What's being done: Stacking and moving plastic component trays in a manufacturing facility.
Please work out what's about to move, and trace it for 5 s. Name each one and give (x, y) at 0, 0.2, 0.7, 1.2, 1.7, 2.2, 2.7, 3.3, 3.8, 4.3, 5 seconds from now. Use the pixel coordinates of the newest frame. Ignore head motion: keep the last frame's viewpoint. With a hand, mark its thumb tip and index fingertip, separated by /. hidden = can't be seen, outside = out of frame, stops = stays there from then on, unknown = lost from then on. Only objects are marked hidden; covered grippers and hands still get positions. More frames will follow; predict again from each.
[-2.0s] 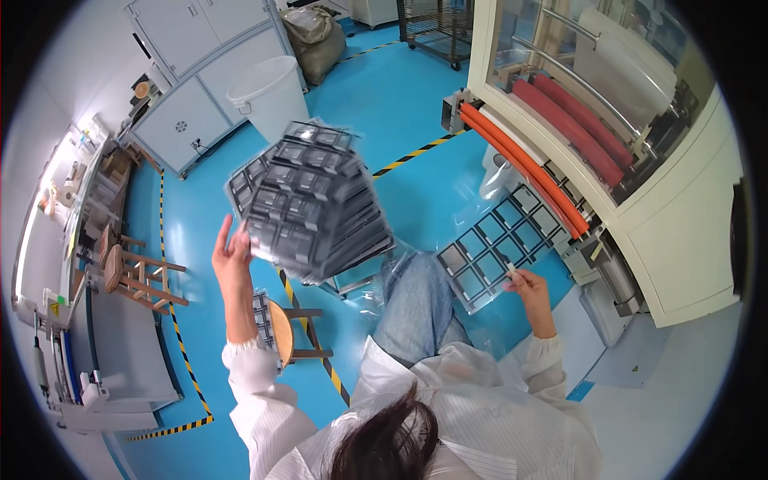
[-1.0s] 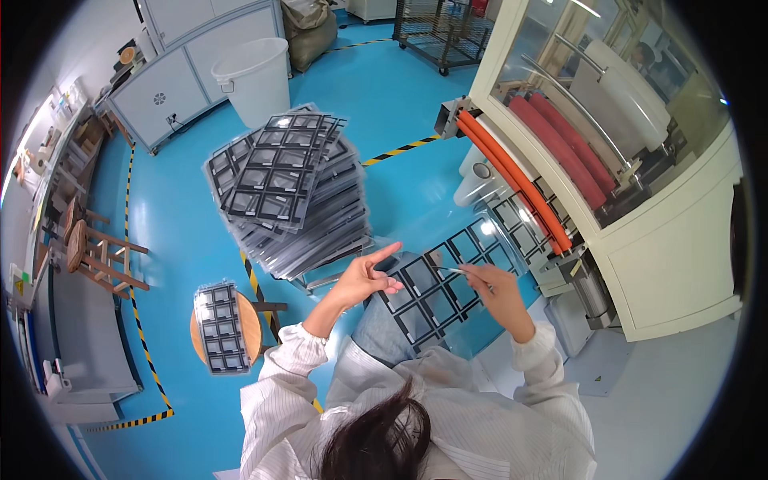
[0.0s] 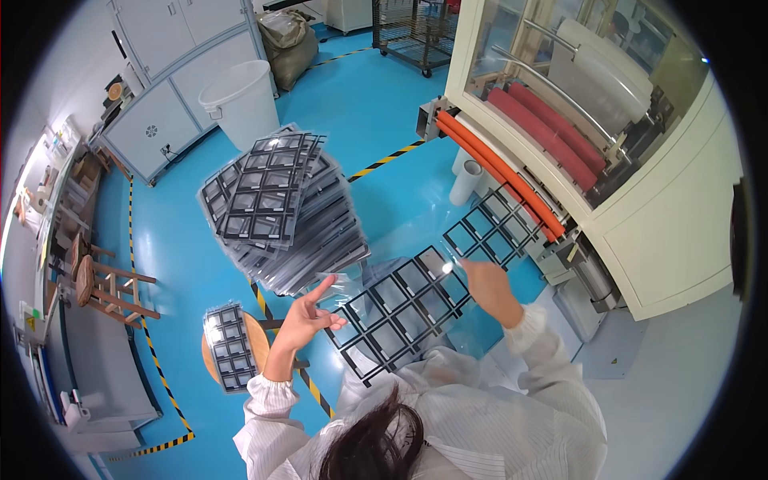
small white-handled knife: (456, 260) (483, 314) (484, 268) (474, 288) (435, 288) (352, 294) (328, 313) (417, 254) (372, 274) (362, 292) (345, 311)
clear sheet with black grid: (397, 313) (384, 327) (277, 212) (268, 193) stops
clear sheet with black grid: (492, 232) (492, 232) (492, 232) (492, 232) (427, 275) (402, 297) (397, 309) (371, 331) (344, 348) (330, 362) (293, 384)
left hand: (332, 321)/(331, 281) (314, 331)/(312, 289) (215, 257)/(196, 230) (293, 251)/(286, 226) (374, 293)/(362, 262) (353, 311)/(339, 276) (328, 328)/(313, 295) (292, 345)/(279, 311) (271, 362)/(265, 336) (253, 378)/(245, 354) (216, 381)/(206, 362)
right hand: (471, 272)/(465, 266) (503, 317)/(499, 317) (492, 279)/(482, 279) (483, 298)/(471, 300) (453, 294)/(444, 291) (375, 294)/(357, 287) (349, 317)/(334, 305) (441, 260)/(429, 248) (396, 284)/(381, 268) (393, 292)/(373, 287) (355, 327)/(348, 310)

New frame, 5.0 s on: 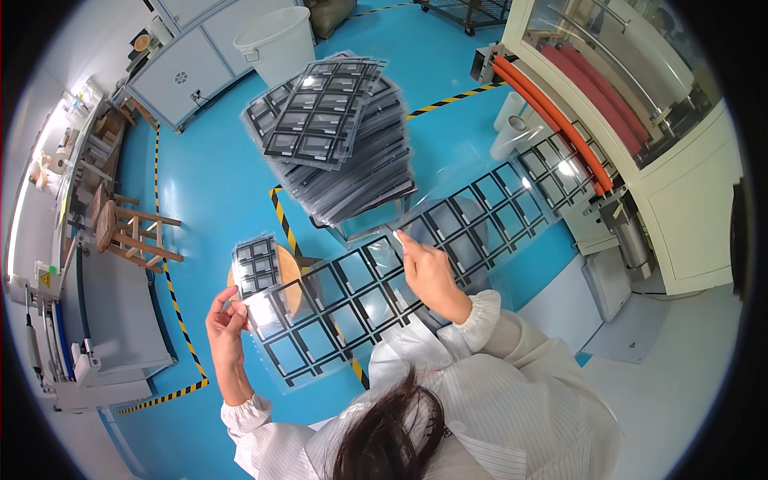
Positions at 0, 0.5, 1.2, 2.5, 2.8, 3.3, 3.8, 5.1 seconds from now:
small white-handled knife: (397, 233) (488, 286) (438, 273) (413, 215) (397, 250) (479, 271) (443, 263) (501, 278)
clear sheet with black grid: (336, 310) (245, 284) (328, 116) (328, 116) (328, 116) hidden hidden hidden
clear sheet with black grid: (474, 226) (474, 226) (419, 262) (351, 300) (334, 308) (293, 173) (321, 125) (321, 125)
clear sheet with black grid: (556, 170) (556, 170) (556, 170) (556, 170) (556, 170) (556, 170) (446, 247) (338, 318)
left hand: (243, 310)/(235, 288) (177, 320)/(162, 306) (314, 255)/(307, 236) (271, 308)/(269, 278) (255, 316)/(252, 287) (210, 244)/(198, 223) (310, 252)/(321, 244) (281, 333)/(265, 316)
right hand: (407, 251)/(401, 232) (489, 294)/(479, 289) (453, 282)/(438, 283) (426, 230)/(417, 215) (408, 264)/(403, 248) (484, 280)/(474, 277) (453, 274)/(442, 269) (506, 287)/(500, 294)

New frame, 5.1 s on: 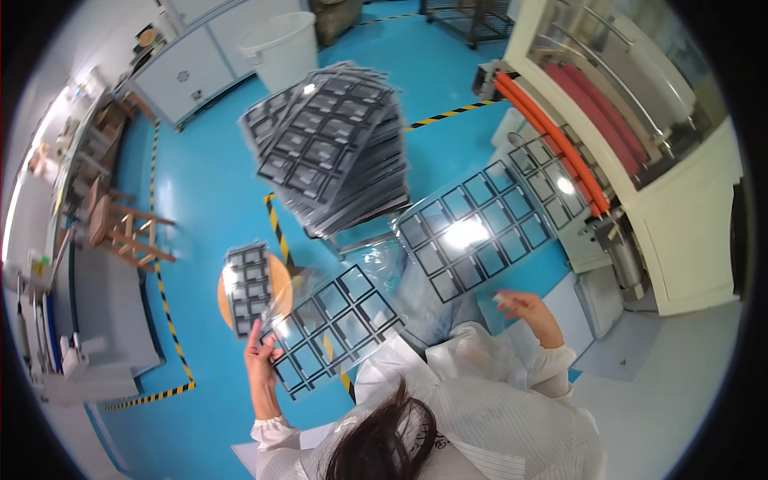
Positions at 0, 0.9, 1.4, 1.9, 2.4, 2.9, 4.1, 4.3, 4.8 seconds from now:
small white-handled knife: (498, 299) (444, 307) (460, 197) (513, 277) (500, 266) (507, 168) (532, 219) (528, 240) (504, 265)
clear sheet with black grid: (332, 330) (269, 286) stops
bunch of clear black-grid sheets: (472, 232) (434, 255) (408, 272) (362, 286) (472, 230) (453, 243) (425, 247) (460, 231) (481, 227)
left hand: (273, 339)/(258, 321) (383, 267)/(386, 255) (364, 284)/(366, 270) (304, 305)/(309, 293) (415, 235)/(425, 237) (420, 256)/(416, 246) (369, 265)/(369, 258) (410, 245)/(409, 249) (426, 232)/(431, 237)
right hand: (503, 308)/(496, 315) (459, 312)/(449, 316) (467, 213)/(464, 197) (523, 278)/(514, 277) (513, 274)/(501, 276) (516, 183)/(513, 169) (537, 234)/(524, 232) (532, 254)/(520, 252) (517, 275)/(503, 277)

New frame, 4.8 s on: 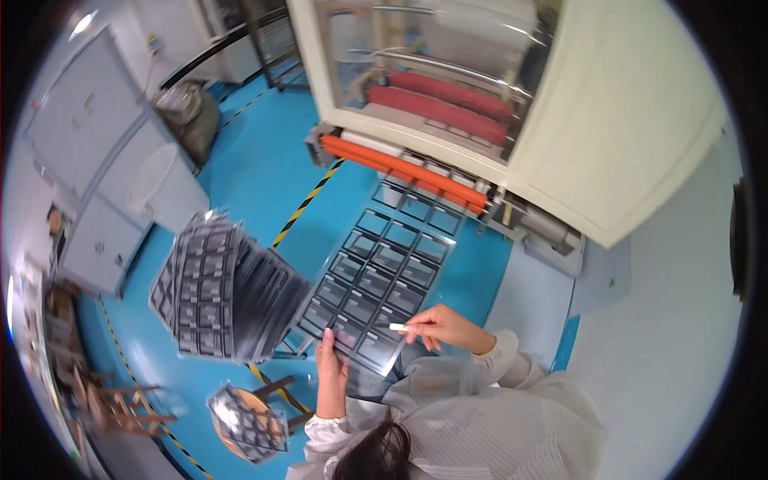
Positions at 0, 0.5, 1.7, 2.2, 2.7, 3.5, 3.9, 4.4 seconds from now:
small white-handled knife: (397, 326) (375, 229) (428, 267) (436, 231) (379, 205) (464, 261) (471, 269) (470, 268)
bunch of clear black-grid sheets: (372, 294) (359, 309) (382, 278) (386, 266) (375, 292) (365, 306) (392, 259) (400, 250)
left hand: (325, 330)/(334, 330) (341, 348)/(334, 334) (360, 312)/(362, 308) (365, 302)/(364, 294) (356, 329)/(350, 316) (342, 340)/(341, 333) (369, 296)/(370, 294) (375, 279)/(378, 274)
right hand: (413, 329)/(404, 335) (388, 234)/(379, 224) (439, 272)/(431, 277) (447, 242)/(441, 238) (390, 212)/(380, 205) (475, 266)/(469, 272) (483, 273)/(476, 278) (481, 273)/(474, 279)

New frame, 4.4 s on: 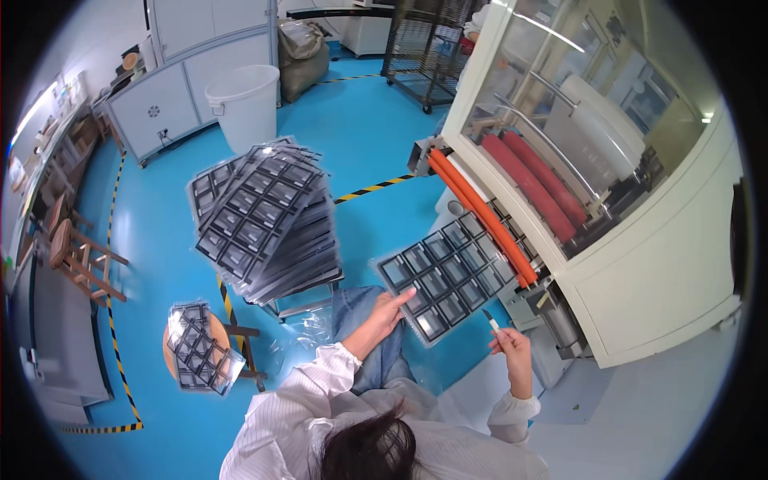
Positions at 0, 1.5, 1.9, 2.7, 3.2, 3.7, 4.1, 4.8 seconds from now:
small white-handled knife: (493, 324) (495, 325) (500, 318) (487, 325) (468, 229) (496, 301) hidden hidden
bunch of clear black-grid sheets: (444, 278) (390, 318) (389, 306) (432, 280) (416, 287) (405, 305) (370, 290) (410, 265)
left hand: (410, 291)/(412, 288) (346, 342)/(349, 329) (357, 325)/(361, 324) (400, 295)/(404, 293) (383, 311)/(385, 300) (364, 329)/(364, 316) (316, 350)/(319, 326) (226, 237)/(255, 233)
right hand: (501, 332)/(491, 334) (504, 327)/(498, 320) (506, 324)/(500, 320) (496, 335)/(492, 330) (474, 242)/(473, 231) (509, 312)/(500, 299) (460, 327)/(430, 321) (479, 277)/(467, 271)

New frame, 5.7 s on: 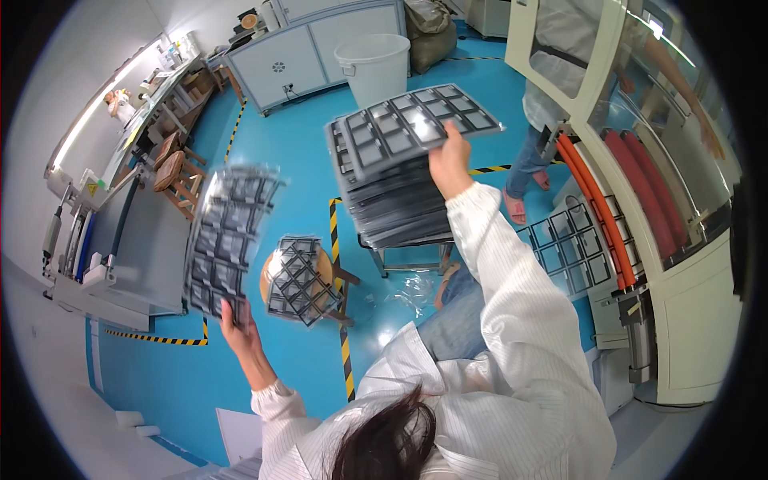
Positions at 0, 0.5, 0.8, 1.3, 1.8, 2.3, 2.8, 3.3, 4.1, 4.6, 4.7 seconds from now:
small white-handled knife: hidden (564, 235) (554, 319) (497, 319) (528, 229) (528, 336) (558, 271) (538, 287) (497, 316) (545, 330) (558, 328)
clear sheet with black grid: (228, 242) (307, 163) (370, 142) stops
clear sheet with black grid: (569, 246) (569, 246) (569, 246) (494, 266) (466, 269) (461, 268) (451, 303) (457, 338) stops
clear sheet with black grid: hidden hidden (599, 220) (599, 220) (599, 220) (599, 220) (599, 220) (599, 220) (517, 273) (550, 272) (574, 261)
left hand: (221, 303)/(227, 297) (281, 217)/(291, 212) (343, 165)/(364, 170) (431, 264)/(456, 267) (422, 286)/(427, 273) (389, 288)/(391, 273) (393, 316)/(399, 306) (391, 280)/(390, 263) (527, 217)/(540, 205) (509, 229)/(527, 213) (502, 227)/(524, 210)
right hand: (449, 120)/(446, 120) (556, 248)/(552, 233) (542, 320)/(544, 315) (505, 324)/(495, 322) (530, 241)/(531, 227) (536, 345)/(533, 346) (561, 281)/(553, 279) (543, 297)/(534, 294) (505, 323)/(497, 320) (551, 342)/(546, 335) (564, 342)/(560, 331)

